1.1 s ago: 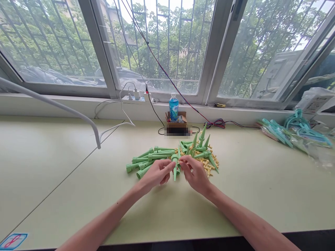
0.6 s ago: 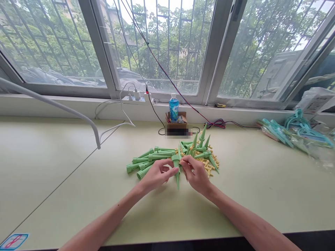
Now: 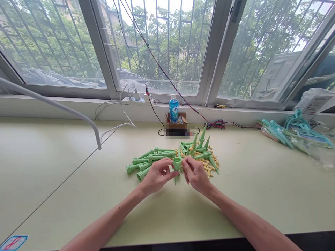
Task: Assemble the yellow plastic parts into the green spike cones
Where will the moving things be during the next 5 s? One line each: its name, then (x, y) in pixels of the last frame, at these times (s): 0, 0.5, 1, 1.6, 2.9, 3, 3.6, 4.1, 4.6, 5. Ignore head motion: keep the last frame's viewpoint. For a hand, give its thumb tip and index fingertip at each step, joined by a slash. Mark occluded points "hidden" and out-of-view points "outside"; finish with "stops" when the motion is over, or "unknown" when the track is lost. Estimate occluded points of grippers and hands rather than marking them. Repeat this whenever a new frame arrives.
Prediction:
green spike cone: (177, 167) (178, 166) (179, 166) (179, 167) (176, 162) (176, 162) (176, 165) (179, 160) (176, 166) (177, 167)
small yellow plastic valve: (182, 166) hidden hidden hidden hidden hidden hidden (184, 159) (180, 163) (180, 165)
left hand: (180, 174)/(174, 175) (178, 172)/(181, 171) (178, 173)/(181, 173) (175, 170)/(181, 168) (180, 171)/(181, 163) (179, 171)/(180, 162) (177, 171)/(180, 165) (175, 161)/(173, 162) (177, 164)/(173, 175) (179, 166)/(171, 174)

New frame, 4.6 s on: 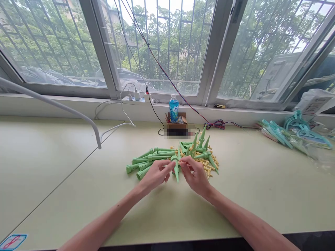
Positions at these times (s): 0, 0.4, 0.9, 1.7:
left hand: (176, 163)/(173, 174) (178, 166)/(170, 174) (178, 170)/(176, 169) (176, 172)/(184, 161)

